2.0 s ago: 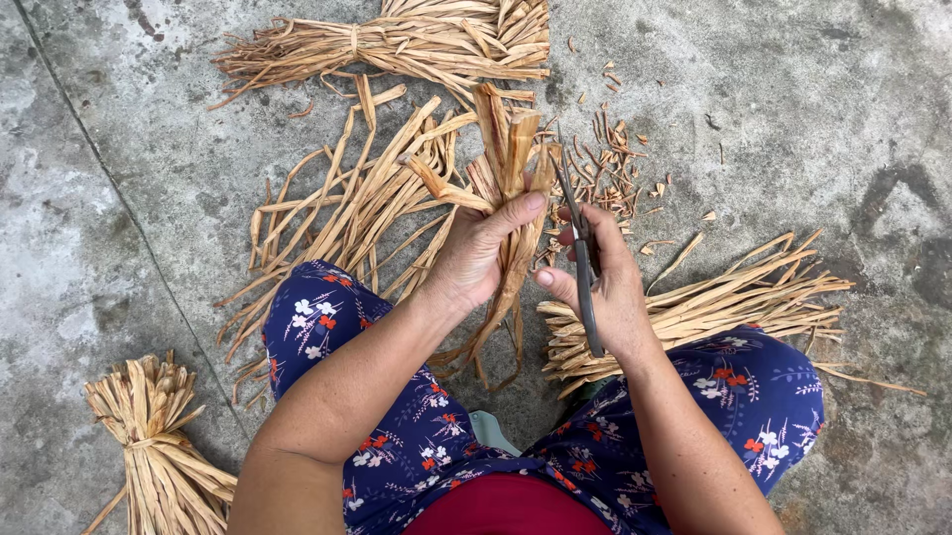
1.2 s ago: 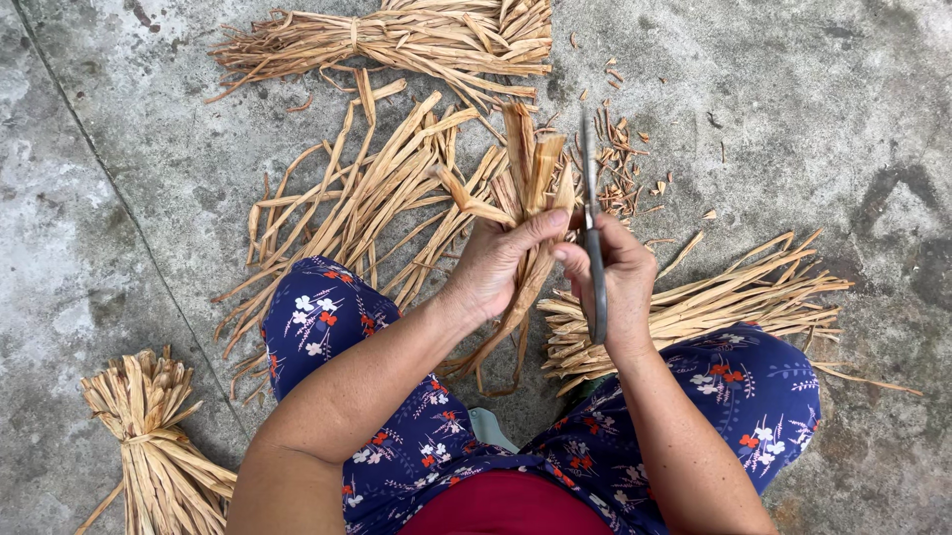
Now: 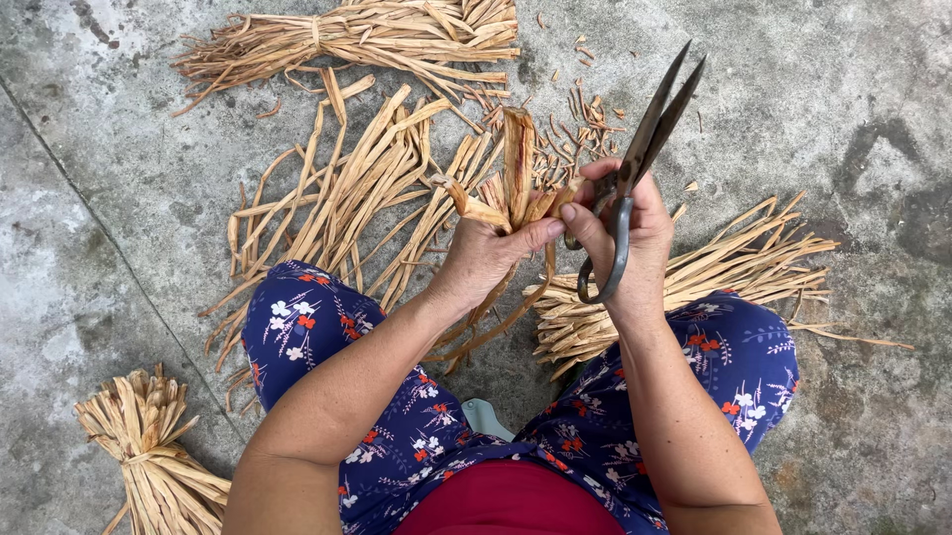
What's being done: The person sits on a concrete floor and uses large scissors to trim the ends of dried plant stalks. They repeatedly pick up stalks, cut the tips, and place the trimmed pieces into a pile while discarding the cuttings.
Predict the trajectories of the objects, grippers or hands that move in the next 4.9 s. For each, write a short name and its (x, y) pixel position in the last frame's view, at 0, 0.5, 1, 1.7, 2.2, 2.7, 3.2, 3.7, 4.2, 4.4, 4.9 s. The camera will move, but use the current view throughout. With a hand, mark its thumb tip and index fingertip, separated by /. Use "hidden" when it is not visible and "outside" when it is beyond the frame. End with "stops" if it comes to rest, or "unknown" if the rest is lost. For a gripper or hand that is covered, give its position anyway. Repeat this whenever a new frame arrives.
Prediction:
large metal scissors: (628, 178) (542, 218) (540, 222) (552, 209) (612, 179) (650, 168) (640, 210) (609, 166) (625, 175) (678, 173) (835, 166)
bunch of dried stalks: (513, 230) (479, 219) (478, 219) (484, 222) (533, 235) (542, 243) (536, 201) (429, 195) (490, 226) (441, 197) (199, 172)
left hand: (551, 231)/(554, 211) (513, 195)/(513, 183) (508, 190)/(508, 183) (516, 207)/(521, 194) (563, 258)/(556, 236) (565, 267)/(567, 256) (553, 202)/(554, 186) (465, 184)/(457, 184) (518, 241)/(521, 229) (474, 188)/(476, 186) (202, 105)/(191, 107)
right hand: (562, 207)/(586, 169) (496, 251)/(539, 188) (501, 243)/(521, 209) (513, 235)/(531, 212) (551, 208)/(583, 167) (579, 210)/(611, 163) (634, 186)/(638, 169) (545, 212)/(569, 172) (551, 231)/(582, 168) (585, 222)/(628, 171) (721, 204)/(778, 144)

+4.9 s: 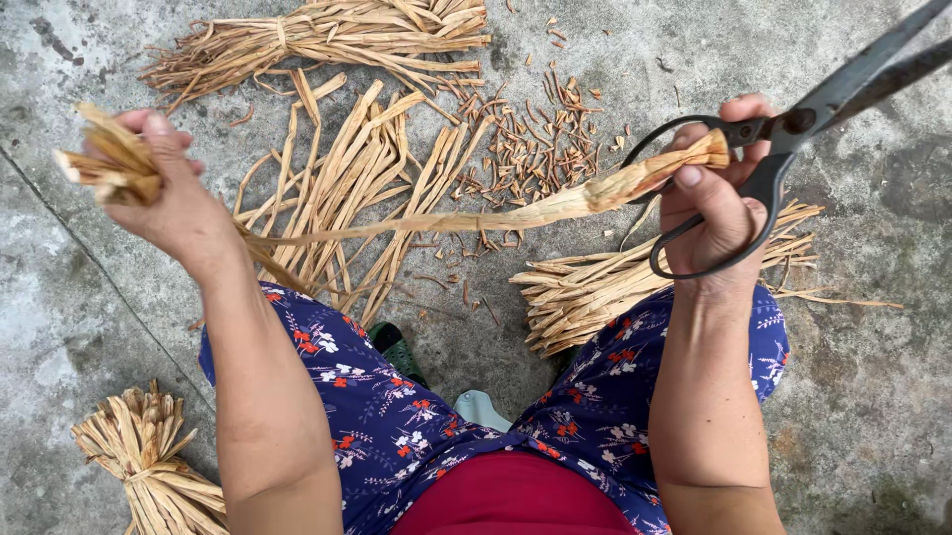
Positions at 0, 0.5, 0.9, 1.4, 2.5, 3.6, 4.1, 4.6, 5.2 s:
large metal scissors: (791, 126) (603, 160) (589, 159) (603, 145) (525, 221) (545, 188) (552, 183) (548, 189) (487, 218)
bunch of dried stalks: (149, 181) (487, 228) (472, 222) (463, 223) (423, 219) (414, 213) (438, 220) (437, 221) (417, 218)
left hand: (156, 115)/(146, 117) (527, 234)/(499, 206) (514, 230)/(492, 196) (501, 229)/(498, 213) (447, 196)/(449, 180) (452, 213)/(448, 188) (478, 220)/(481, 198) (485, 216)/(477, 206) (450, 194)/(449, 185)
right hand: (683, 174)/(736, 109) (527, 204)/(561, 148) (517, 202)/(548, 150) (536, 188)/(564, 137) (488, 254)/(496, 193) (502, 232)/(516, 188) (497, 221)/(521, 168) (497, 224)/(524, 169) (449, 267)/(486, 202)

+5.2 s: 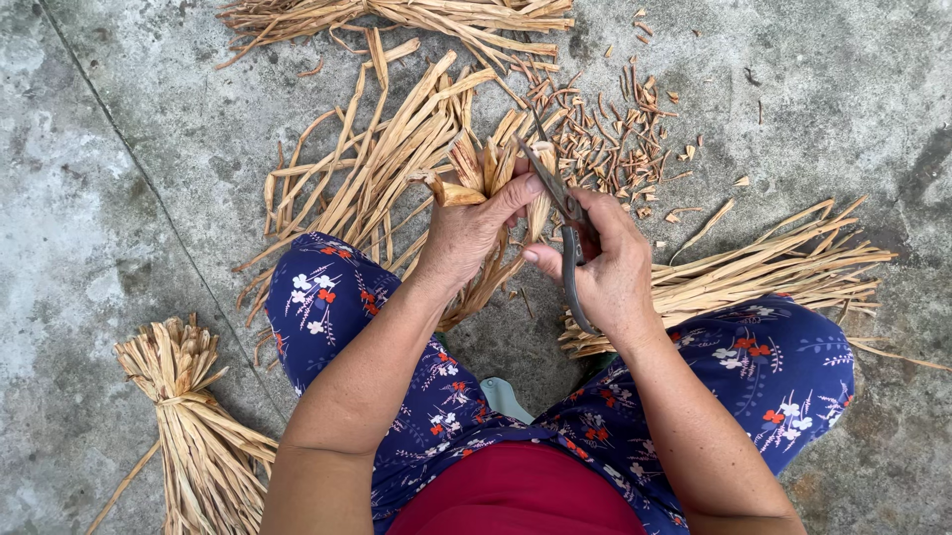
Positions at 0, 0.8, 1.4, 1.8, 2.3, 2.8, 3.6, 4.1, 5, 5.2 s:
large metal scissors: (567, 213) (628, 193) (724, 163) (756, 161) (675, 177) (578, 213) (604, 195) (617, 223) (653, 182) (588, 206)
bunch of dried stalks: (494, 201) (514, 206) (521, 212) (428, 147) (546, 216) (510, 203) (522, 214) (535, 200) (543, 206) (523, 198)
left hand: (534, 182)/(531, 172) (558, 194)/(559, 183) (558, 207)/(563, 187) (477, 129)/(461, 132) (589, 229)/(587, 216) (559, 190)/(550, 184) (560, 199)/(553, 195) (564, 199)/(543, 176) (576, 215)/(569, 185) (561, 202)/(555, 180)
right hand: (519, 257)/(567, 196) (575, 207)/(608, 172) (638, 201)/(673, 164) (665, 194)/(704, 157) (602, 208)/(631, 163) (533, 248)/(573, 180) (562, 218)/(577, 201) (548, 238)/(584, 201) (585, 208)/(619, 170) (537, 244)/(586, 179)

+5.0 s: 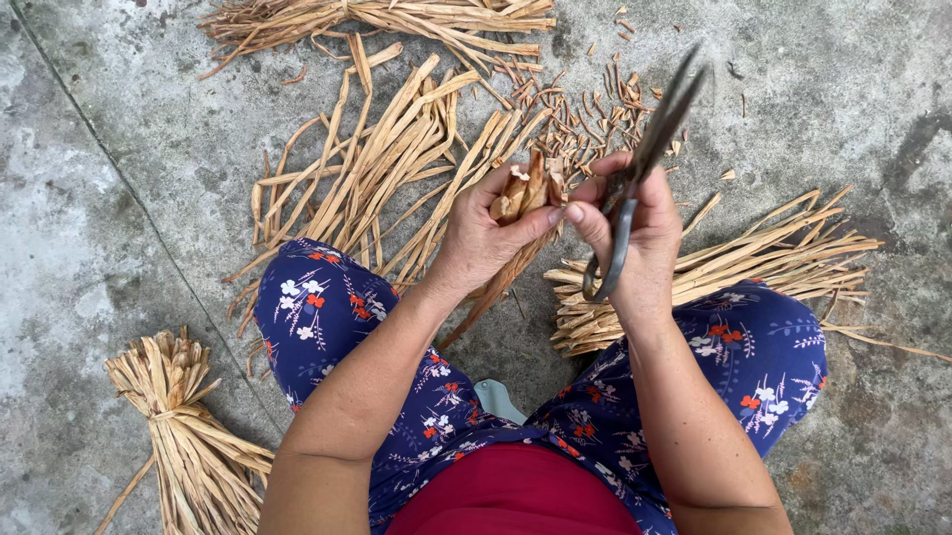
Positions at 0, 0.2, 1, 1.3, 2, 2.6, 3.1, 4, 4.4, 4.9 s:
large metal scissors: (631, 181) (569, 207) (560, 214) (581, 207) (762, 164) (711, 212) (745, 183) (596, 231) (664, 214) (653, 219)
bunch of dried stalks: (524, 208) (504, 201) (497, 204) (505, 212) (624, 184) (490, 154) (370, 139) (486, 165) (465, 157) (457, 178)
left hand: (557, 217)/(550, 187) (542, 204)/(535, 182) (533, 196)/(533, 181) (534, 196)/(535, 185) (576, 237)/(591, 259) (296, 53)/(323, 38) (377, 102)/(418, 126) (491, 184)/(497, 171) (466, 172)/(472, 173) (456, 202)/(454, 194)
right hand: (564, 209)/(597, 170) (519, 246)/(566, 180) (515, 247)/(550, 205) (534, 230)/(558, 203) (667, 161)/(722, 131) (673, 185)/(672, 181) (708, 204)/(725, 167) (563, 259)/(572, 221) (623, 229)/(634, 202) (619, 236)/(624, 220)

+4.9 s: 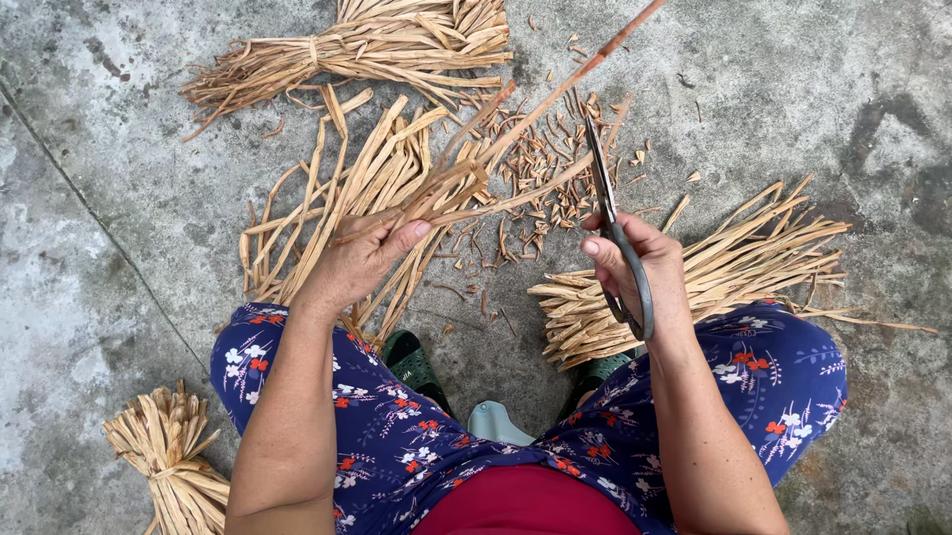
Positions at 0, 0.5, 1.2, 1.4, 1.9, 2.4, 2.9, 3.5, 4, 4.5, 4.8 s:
large metal scissors: (611, 223) (587, 233) (526, 285) (544, 280) (586, 224) (589, 231) (631, 214) (626, 206) (497, 270) (711, 228) (916, 278)
bunch of dried stalks: (424, 205) (409, 201) (423, 202) (412, 192) (452, 205) (456, 220) (420, 202) (422, 211) (467, 212) (650, 239) (702, 267)
left hand: (424, 228)/(425, 221) (412, 211)/(410, 212) (434, 209)/(424, 207) (422, 201)/(411, 203) (449, 223)/(440, 207) (454, 237)/(453, 213) (420, 218)/(413, 205) (421, 228)/(419, 218) (468, 173)/(492, 193) (619, 317)/(617, 267) (665, 302)/(669, 266)
right hand: (582, 243)/(587, 227) (563, 277)/(596, 219) (505, 318)/(508, 286) (525, 314)/(527, 283) (563, 259)/(564, 224) (559, 265)/(566, 232) (591, 226)/(608, 194) (586, 218)/(599, 204) (450, 300)/(471, 244) (674, 187)/(696, 161) (934, 243)/(924, 236)

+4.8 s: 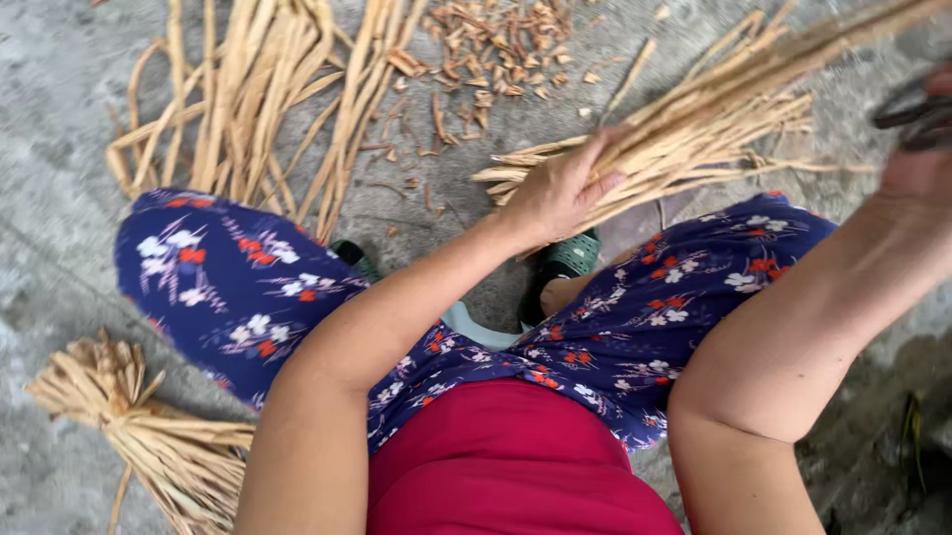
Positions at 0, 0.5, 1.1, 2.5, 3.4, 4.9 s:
large metal scissors: (915, 111) outside hidden (511, 55) (462, 100) outside
bunch of dried stalks: (669, 126) (635, 153) hidden hidden hidden hidden
bunch of dried stalks: (357, 97) (357, 97) (357, 97) (499, 69) (423, 90) (449, 122)
left hand: (625, 176)/(631, 130) (579, 205)/(581, 164) (466, 115)/(447, 82) (494, 182)/(462, 150) (412, 58)/(403, 34) (470, 117)/(488, 101)
right hand: (949, 61)/(936, 55) outside (897, 175)/(879, 169) (458, 82)/(471, 40) (405, 133)/(423, 88) (524, 36)/outside

